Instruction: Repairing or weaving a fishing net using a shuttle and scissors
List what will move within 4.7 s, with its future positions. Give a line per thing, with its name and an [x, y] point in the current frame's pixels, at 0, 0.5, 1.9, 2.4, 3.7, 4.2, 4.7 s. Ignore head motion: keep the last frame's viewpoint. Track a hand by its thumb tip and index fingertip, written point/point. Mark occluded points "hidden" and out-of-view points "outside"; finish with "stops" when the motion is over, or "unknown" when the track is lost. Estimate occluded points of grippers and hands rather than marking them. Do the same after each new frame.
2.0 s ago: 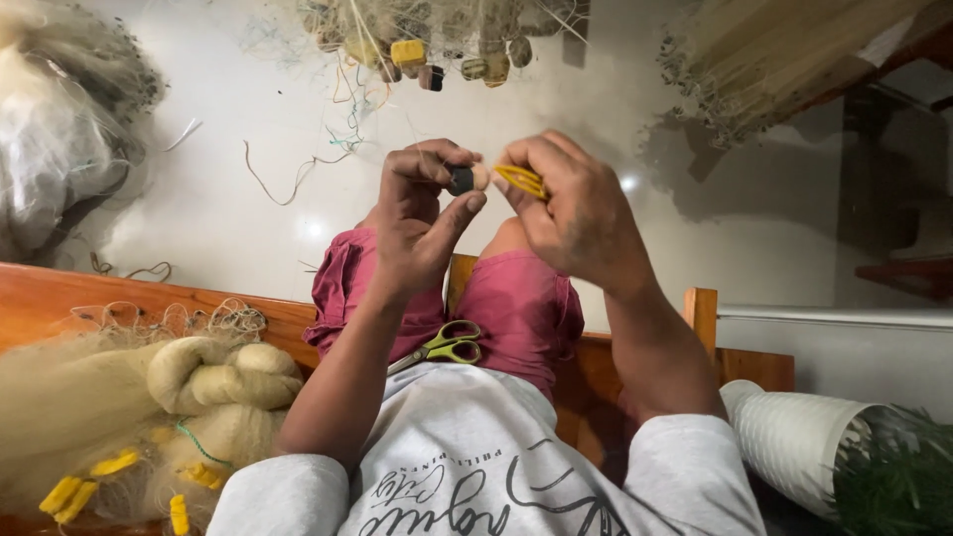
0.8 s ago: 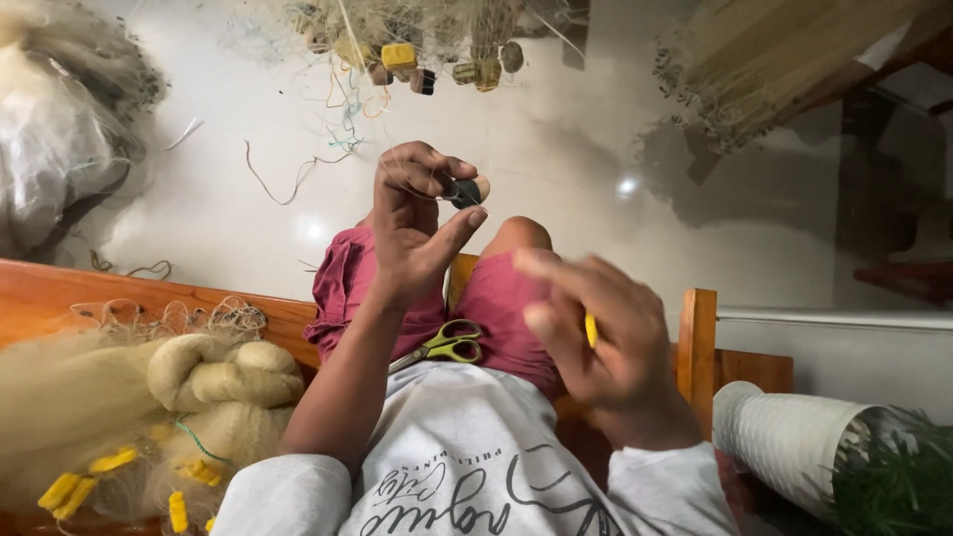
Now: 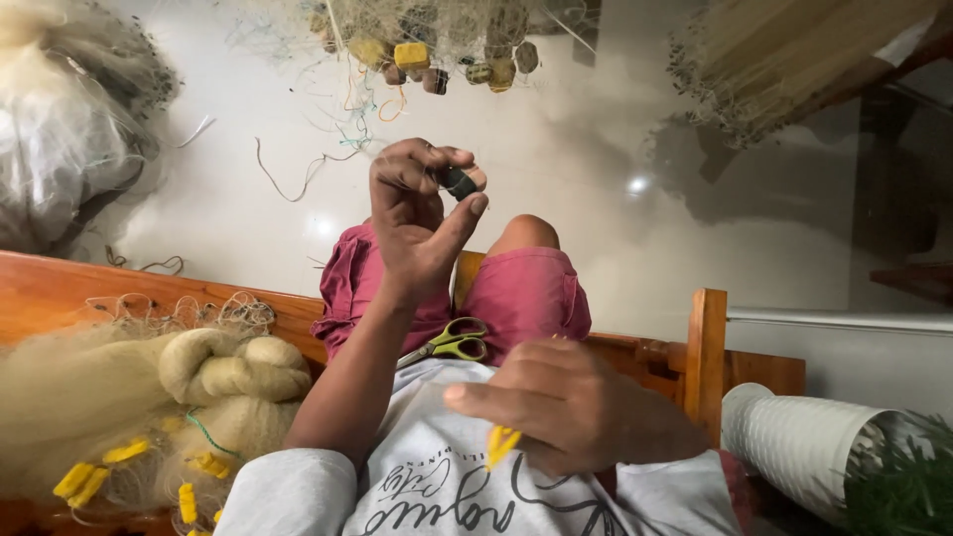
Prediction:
yellow netting shuttle: [503, 442] [538, 457] [481, 187] [499, 193] [463, 399] [485, 425] [500, 430]
black and peach net float: [463, 182] [458, 179] [451, 205] [460, 215] [459, 193] [452, 194] [459, 224]
left hand: [479, 203]/[426, 181] [468, 203]/[419, 173] [442, 251]/[419, 204] [405, 218]/[419, 198] [438, 219]/[415, 199] [473, 209]/[421, 200] [460, 255]/[420, 226]
right hand: [491, 419]/[452, 389] [511, 442]/[481, 400] [499, 197]/[488, 170] [481, 196]/[477, 193] [456, 485]/[481, 498] [513, 495]/[514, 513] [488, 440]/[484, 414]

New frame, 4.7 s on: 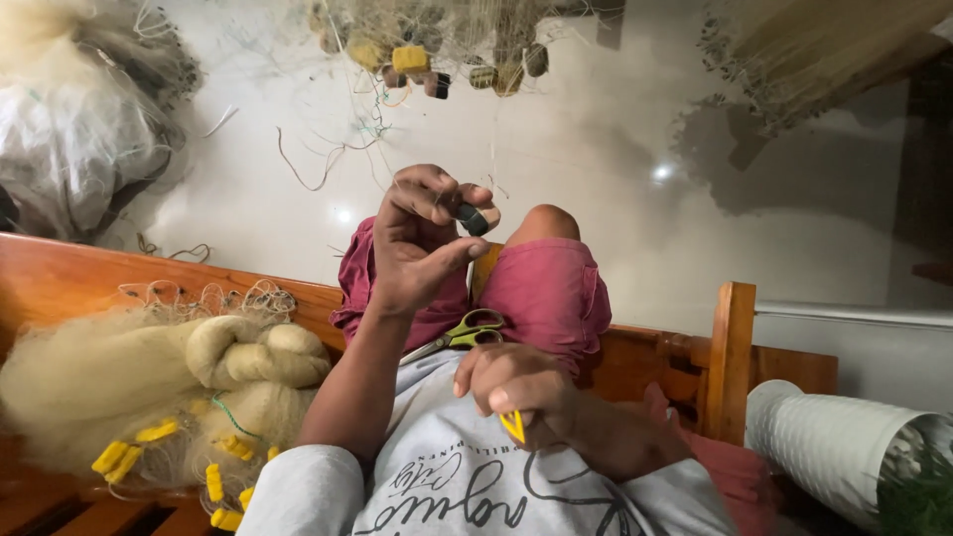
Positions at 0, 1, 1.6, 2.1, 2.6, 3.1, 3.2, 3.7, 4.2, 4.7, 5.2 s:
yellow netting shuttle: [514, 424] [456, 394] [471, 369] [440, 457] [478, 431] [573, 119] [571, 113] [485, 127] [496, 148] [782, 270] [651, 364]
black and peach net float: [476, 217] [492, 224] [493, 213] [469, 186] [478, 177] [476, 163] [478, 162] [495, 158] [525, 136] [503, 149] [497, 161]
left hand: [477, 248]/[437, 219] [482, 249]/[446, 238] [483, 253]/[439, 225] [467, 224]/[421, 206] [430, 201]/[421, 190] [432, 139]/[422, 147] [430, 140]/[423, 148] [428, 132]/[435, 153] [477, 139]/[488, 149] [444, 166]/[456, 172] [439, 171]/[448, 178]
right hand: [502, 434]/[497, 408] [468, 396]/[453, 389] [492, 377]/[460, 365] [452, 447]/[429, 435] [483, 491]/[438, 475] [517, 141]/[495, 119] [514, 132]/[497, 119] [505, 120]/[501, 117] [492, 176]/[474, 168] [815, 320]/[830, 257] [656, 384]/[666, 352]

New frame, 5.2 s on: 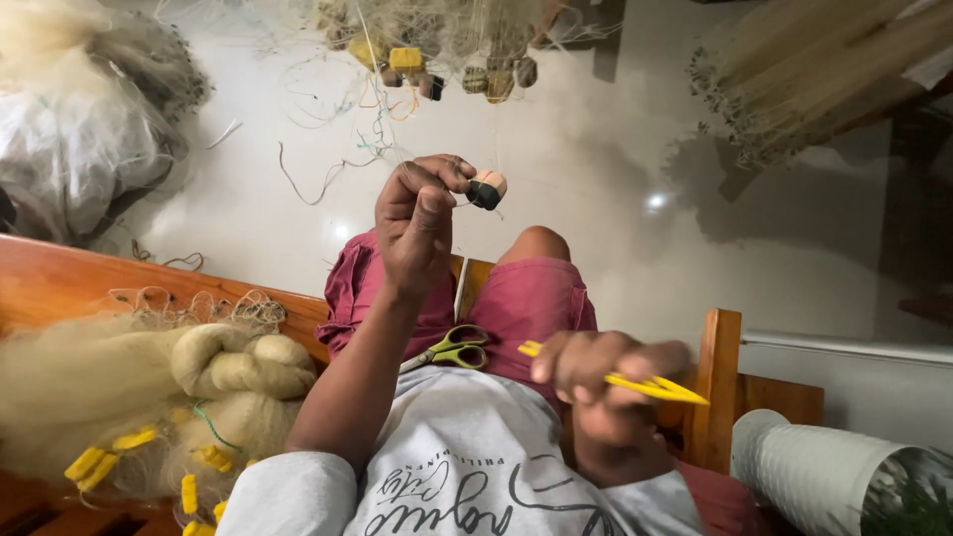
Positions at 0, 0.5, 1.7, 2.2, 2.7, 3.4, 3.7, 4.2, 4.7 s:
yellow netting shuttle: [618, 378] [516, 319] [571, 131] [519, 162] [555, 301] [634, 406] [556, 356] [587, 313] [637, 313]
black and peach net float: [485, 189] [472, 193] [467, 185] [492, 202] [545, 206] [547, 212] [529, 199] [527, 196] [507, 184]
left hand: [431, 197]/[440, 203] [463, 173]/[439, 203] [406, 165]/[411, 169] [416, 156]/[438, 170] [502, 187]/[513, 213] [492, 197]/[500, 211] [518, 198]/[494, 221] [488, 191]/[483, 206] [476, 190]/[450, 199]
right hand: [623, 397]/[631, 368] [516, 340]/[505, 321] [503, 144]/[493, 135] [501, 171]/[499, 150] [582, 263]/[581, 286] [652, 428]/[639, 396] [557, 377]/[540, 374] [604, 320]/[595, 296] [632, 325]/[635, 307]

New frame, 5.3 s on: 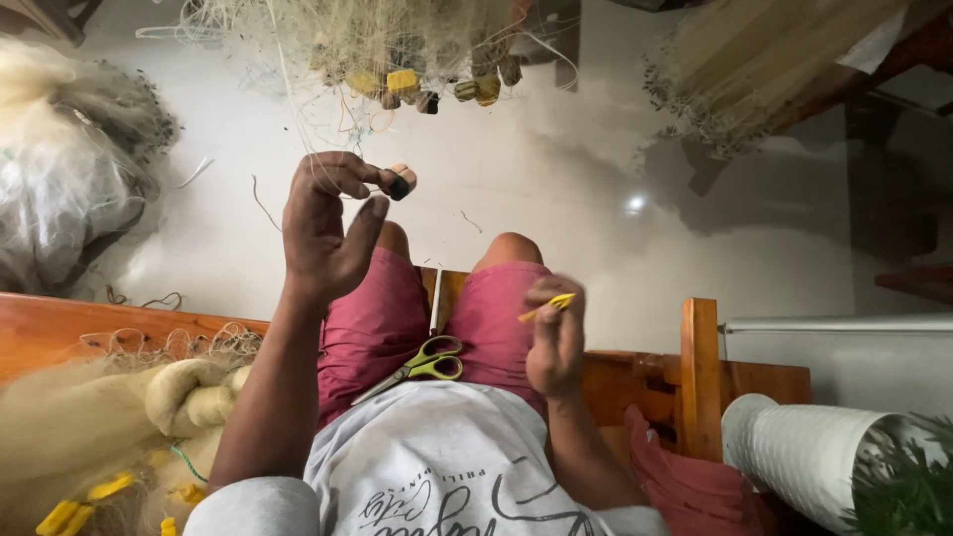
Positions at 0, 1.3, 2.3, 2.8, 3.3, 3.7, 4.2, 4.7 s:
yellow netting shuttle: [551, 305] [285, 254] [307, 237] [309, 234] [304, 218] [293, 211] [306, 232] [346, 250]
green-handled scissors: [417, 366] [409, 374] [501, 189] [542, 238] [486, 223] [516, 230] [535, 227] [525, 316]
black and peach net float: [398, 182] [409, 195] [444, 185] [439, 189] [449, 204] [435, 194] [446, 197] [452, 196]
left hand: [387, 197]/[371, 198] [372, 206]/[353, 206] [398, 199]/[385, 192] [396, 203]/[385, 195] [392, 209]/[382, 200] [382, 203]/[369, 194] [395, 211]/[388, 206] [432, 200]/[411, 213]
right hand: [548, 305]/[524, 292] [431, 369]/[422, 356] [448, 224]/[473, 187] [461, 261]/[509, 227] [424, 256]/[453, 223] [443, 245]/[477, 228] [453, 225]/[495, 218] [416, 305]/[469, 285]

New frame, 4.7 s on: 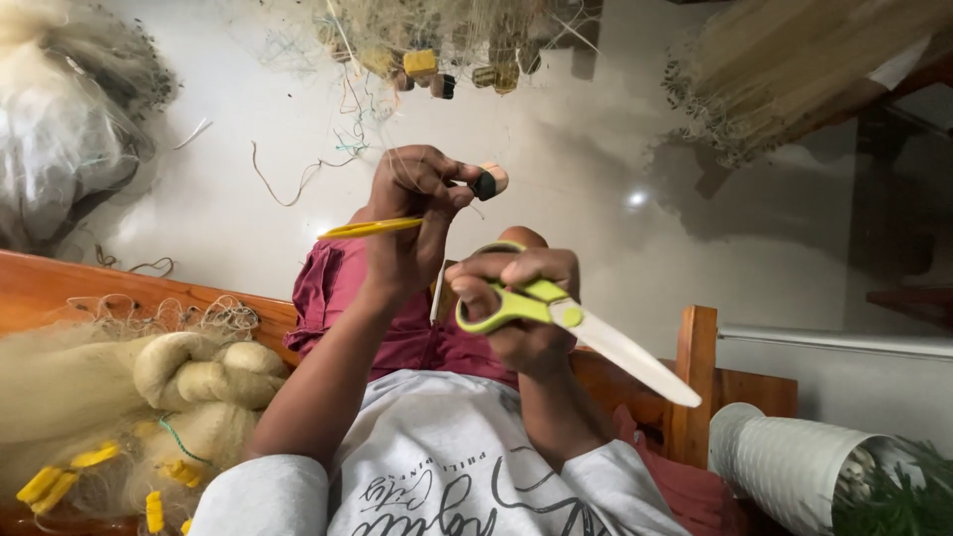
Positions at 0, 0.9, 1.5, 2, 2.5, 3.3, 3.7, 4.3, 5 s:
yellow netting shuttle: [375, 226] [355, 207] [374, 224] [379, 225] [381, 227] [384, 234] [384, 234] [304, 178] [382, 212]
green-handled scissors: [560, 311] [568, 249] [506, 235] [502, 234] [503, 233] [508, 234] [510, 235] [501, 270] [485, 373]
black and peach net float: [488, 182] [492, 178] [503, 166] [507, 165] [508, 168] [514, 171] [518, 170] [444, 134] [485, 151]
left hand: [468, 183]/[445, 194] [411, 207]/[433, 184] [433, 218]/[449, 187] [442, 216]/[454, 186] [451, 218]/[460, 189] [463, 214]/[472, 198] [463, 204]/[473, 198] [370, 137]/[384, 148] [445, 166]/[452, 170]
right hand: [445, 290]/[501, 274] [541, 241]/[579, 187] [489, 256]/[510, 200] [485, 248]/[508, 196] [487, 246]/[509, 196] [486, 250]/[522, 194] [489, 248]/[525, 191] [479, 283]/[495, 237] [478, 297]/[481, 265]

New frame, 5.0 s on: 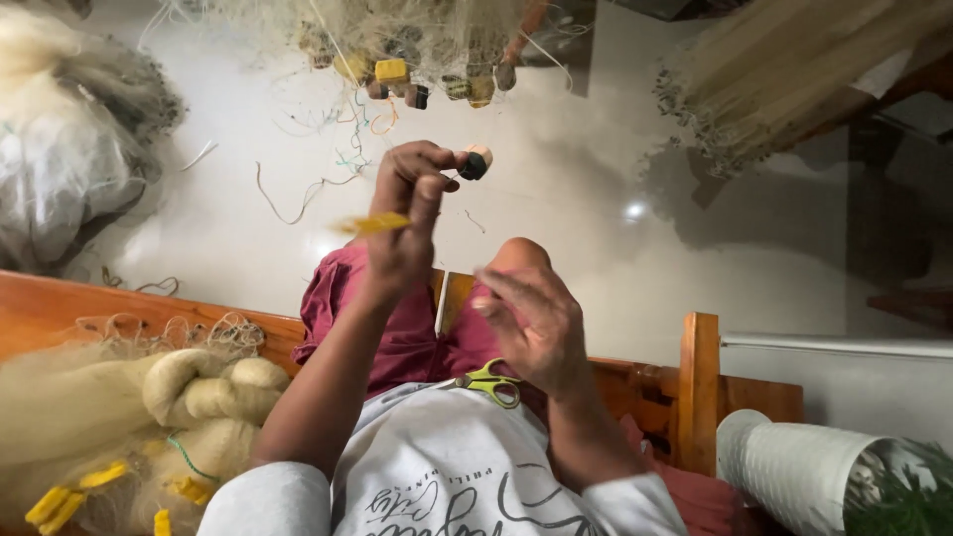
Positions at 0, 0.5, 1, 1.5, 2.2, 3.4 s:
yellow netting shuttle: [375, 223] [564, 295] [520, 191] [658, 121] [639, 168] [671, 75]
black and peach net float: [474, 162] [490, 158] [494, 199] [428, 190] [398, 176] hidden
left hand: [435, 178]/[443, 181] [505, 211]/[469, 183] [483, 191]/[425, 173] [421, 186]/[364, 154] [389, 169]/[330, 152] [223, 99]/[276, 68]
right hand: [471, 304]/[474, 273] [558, 297]/[522, 294] [562, 160]/[471, 155] [687, 71]/[699, 36] [646, 125]/[644, 112] [740, 36]/outside

